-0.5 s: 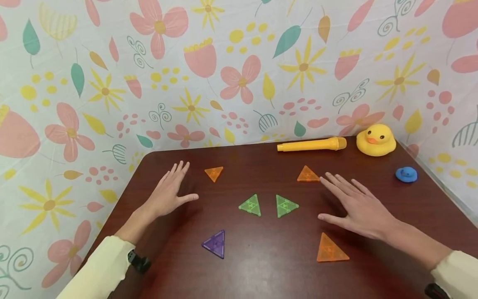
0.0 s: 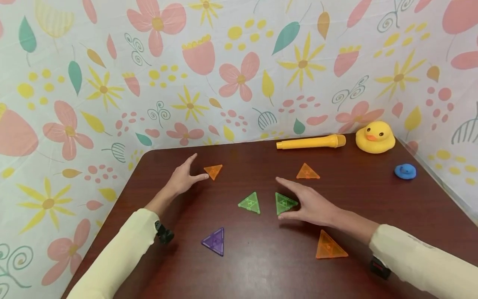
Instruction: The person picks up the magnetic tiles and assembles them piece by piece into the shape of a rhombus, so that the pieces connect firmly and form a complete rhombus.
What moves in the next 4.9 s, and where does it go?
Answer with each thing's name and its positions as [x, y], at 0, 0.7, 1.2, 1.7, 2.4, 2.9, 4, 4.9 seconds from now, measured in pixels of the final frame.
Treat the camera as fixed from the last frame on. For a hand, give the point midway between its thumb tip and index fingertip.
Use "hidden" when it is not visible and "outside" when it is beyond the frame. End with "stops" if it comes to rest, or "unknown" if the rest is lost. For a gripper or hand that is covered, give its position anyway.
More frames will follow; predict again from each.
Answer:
orange triangular magnetic tile: [214, 171] [215, 170] [215, 170] [216, 170] [215, 171] [213, 170] [218, 171] [238, 187]
left hand: [209, 164] [220, 169] [221, 170] [222, 170] [221, 169] [217, 166] [222, 168] [242, 184]
right hand: [285, 197] [263, 203] stops

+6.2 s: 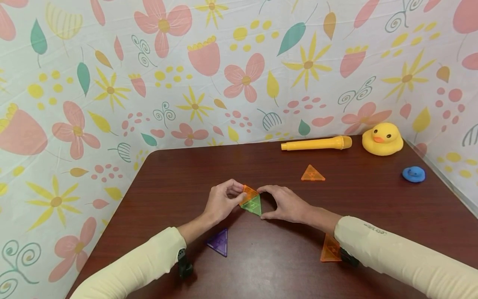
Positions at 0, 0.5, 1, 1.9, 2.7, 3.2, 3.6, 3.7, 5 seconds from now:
left hand: [253, 193] [254, 193] [254, 194] [247, 191] [233, 236] [233, 241] [233, 241] [233, 240] [227, 231]

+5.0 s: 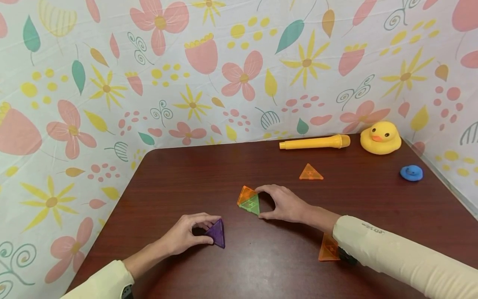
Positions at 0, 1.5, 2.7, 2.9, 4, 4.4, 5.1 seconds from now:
purple triangular magnetic tile: [217, 233] [219, 231] [250, 207] stops
left hand: [225, 230] [223, 225] [253, 204] [254, 203] [253, 201] stops

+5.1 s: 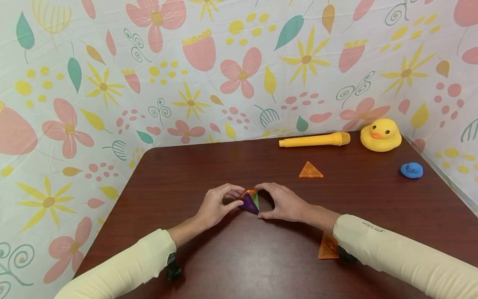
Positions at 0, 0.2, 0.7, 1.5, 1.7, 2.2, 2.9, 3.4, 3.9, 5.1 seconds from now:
left hand: [251, 198] [251, 199] [251, 196] [253, 197] [253, 197] [252, 198] [250, 201] [249, 190] [257, 172] [296, 205]
right hand: [264, 201] [264, 201] [264, 201] [264, 201] [264, 201] [264, 201] [269, 196] [284, 186] [304, 170] [316, 166]

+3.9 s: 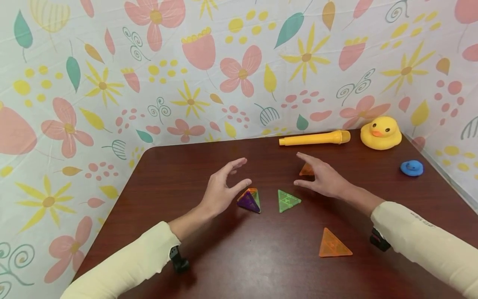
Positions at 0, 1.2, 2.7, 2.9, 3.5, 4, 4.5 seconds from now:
left hand: [257, 170] [296, 203] [292, 201] stops
right hand: [304, 168] [316, 165] [316, 164] [316, 164] [321, 166] [321, 172] [316, 179]

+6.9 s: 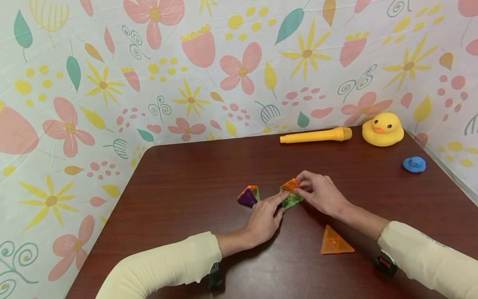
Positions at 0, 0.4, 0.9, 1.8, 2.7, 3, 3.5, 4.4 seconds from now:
right hand: [303, 187] [302, 188] [303, 185] [310, 192] [327, 224] [332, 230] [336, 236] [335, 229]

